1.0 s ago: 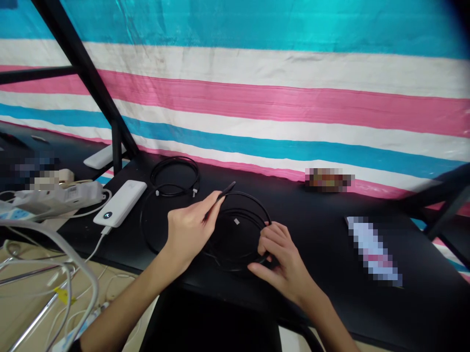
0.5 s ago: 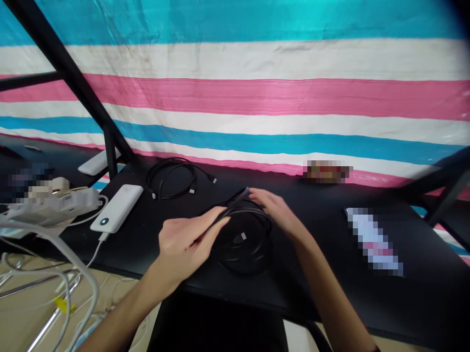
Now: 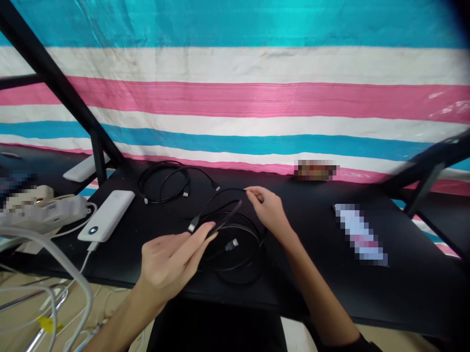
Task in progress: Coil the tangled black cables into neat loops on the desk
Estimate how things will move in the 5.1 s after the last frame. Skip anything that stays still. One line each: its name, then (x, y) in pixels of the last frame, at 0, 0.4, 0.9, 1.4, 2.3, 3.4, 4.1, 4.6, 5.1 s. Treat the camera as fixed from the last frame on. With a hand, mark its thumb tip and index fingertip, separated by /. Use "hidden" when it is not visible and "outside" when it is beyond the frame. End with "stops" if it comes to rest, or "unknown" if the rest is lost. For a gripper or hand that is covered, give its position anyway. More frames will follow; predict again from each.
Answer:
black cable with silver plugs: (213, 230) (167, 226) (148, 225) (165, 214) (143, 204) (163, 216) (167, 208) (187, 207) (179, 210)
black cable with silver plugs: (235, 235) (272, 230) (257, 227) (237, 226) (299, 192) (227, 209) (319, 133) (232, 163) (239, 218)
left hand: (205, 234)/(214, 224) (146, 202)/(145, 194) (105, 206)/(103, 187) (134, 212)/(127, 191) (107, 172)/(103, 169) (167, 196)/(167, 190) (166, 186)/(166, 183) (189, 186)/(193, 182) unknown
right hand: (249, 193)/(244, 192) (327, 198)/(325, 192) (301, 200)/(296, 196) (204, 241)/(207, 241) (332, 179)/(329, 187) (232, 199)/(225, 210) unknown

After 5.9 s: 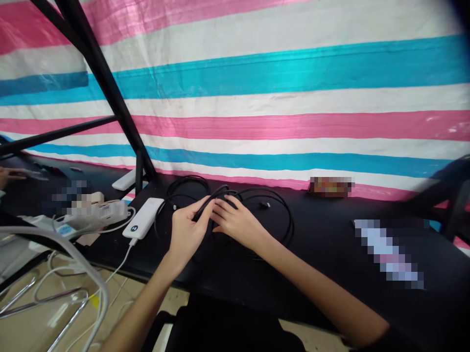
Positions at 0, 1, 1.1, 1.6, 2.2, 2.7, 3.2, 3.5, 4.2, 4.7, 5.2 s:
black cable with silver plugs: (192, 217) (199, 232) (198, 229) (194, 229) (182, 186) (187, 195) stops
black cable with silver plugs: (261, 217) (274, 214) (268, 215) (258, 215) (256, 215) (259, 210) (252, 215) (255, 228) (266, 221) (264, 223) (268, 238)
left hand: (212, 202)/(215, 196) (181, 213)/(171, 205) (177, 219)/(163, 208) (168, 222)/(160, 216) (160, 178)/(164, 188) (249, 223)/(251, 219) (254, 248)/(256, 249) (231, 216)/(235, 214) (211, 219)/(205, 223) (233, 244)/(235, 240) (272, 290)/(283, 286)
right hand: (213, 229)/(210, 218) (321, 168)/(321, 183) (290, 175)/(291, 184) (254, 214)/(251, 205) (269, 212)/(264, 208) (279, 215)/(280, 212) (279, 204)/(277, 207) (275, 215)/(272, 206) (337, 247)/(328, 234) (324, 245)/(323, 233) (311, 242)/(309, 224)

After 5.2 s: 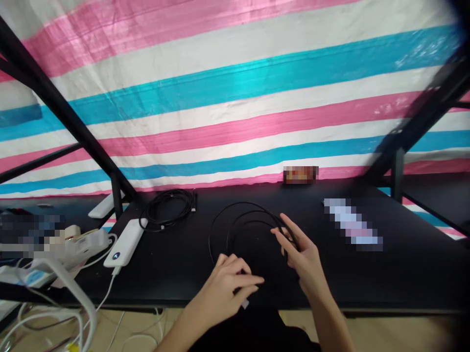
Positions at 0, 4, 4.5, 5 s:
black cable with silver plugs: (246, 235) hidden hidden (241, 206)

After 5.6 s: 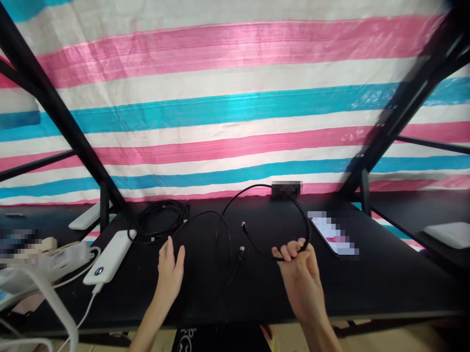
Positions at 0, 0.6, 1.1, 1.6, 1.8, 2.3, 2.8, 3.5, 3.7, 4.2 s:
black cable with silver plugs: (239, 220) (235, 224) (238, 213) (216, 248) (202, 248) (229, 278) (259, 241) (287, 256) (254, 259) (250, 265)
left hand: (183, 247)/(173, 235) (216, 265)/(210, 241) (181, 241)/(188, 229) (215, 240)/(227, 218) (209, 237)/(223, 232) (233, 271)/(210, 301) (217, 269)/(203, 240) (195, 237)/(199, 241) (241, 250)/(251, 248) (239, 272)/(250, 257)
right hand: (302, 247)/(296, 248) (323, 266)/(309, 272) (380, 287)/(374, 289) (238, 281)/(217, 277) (238, 288)/(228, 269) (244, 273)/(247, 281) (310, 249)/(323, 286) unknown

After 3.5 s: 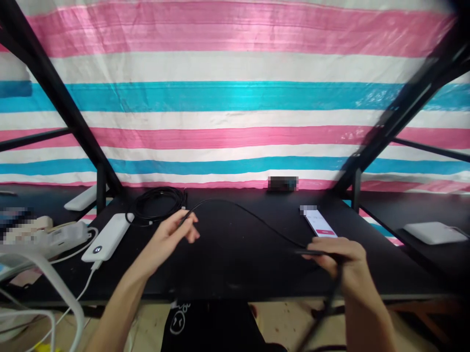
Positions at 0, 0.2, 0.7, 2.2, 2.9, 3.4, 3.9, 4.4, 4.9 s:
black cable with silver plugs: (283, 240) (252, 241) (247, 246) (244, 247) (229, 259) (244, 229) (242, 255) stops
left hand: (196, 220)/(199, 224) (240, 231)/(249, 231) (238, 250)/(249, 238) (227, 265)/(211, 221) (209, 242)/(211, 255) (218, 228)/(207, 258) (222, 231)/(217, 255) (222, 231)/(219, 253) (224, 231)/(224, 222)

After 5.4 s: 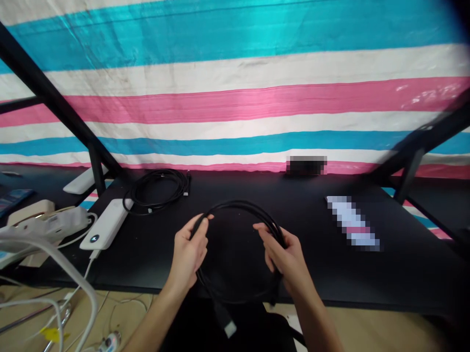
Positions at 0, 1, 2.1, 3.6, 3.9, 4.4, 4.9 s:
black cable with silver plugs: (239, 251) (241, 227) (249, 242) (243, 236) (235, 235) (247, 232) (234, 230)
left hand: (211, 219)/(213, 217) (217, 230)/(214, 227) (219, 222)/(225, 228) (216, 224)/(216, 215) (208, 219)/(211, 212) (225, 239)/(219, 234) (215, 234)/(210, 228)
right hand: (258, 229)/(253, 229) (267, 226)/(268, 240) (292, 223)/(281, 212) (265, 231)/(262, 231) (257, 238)/(256, 236) (270, 229)/(268, 224) (249, 240)/(250, 244)

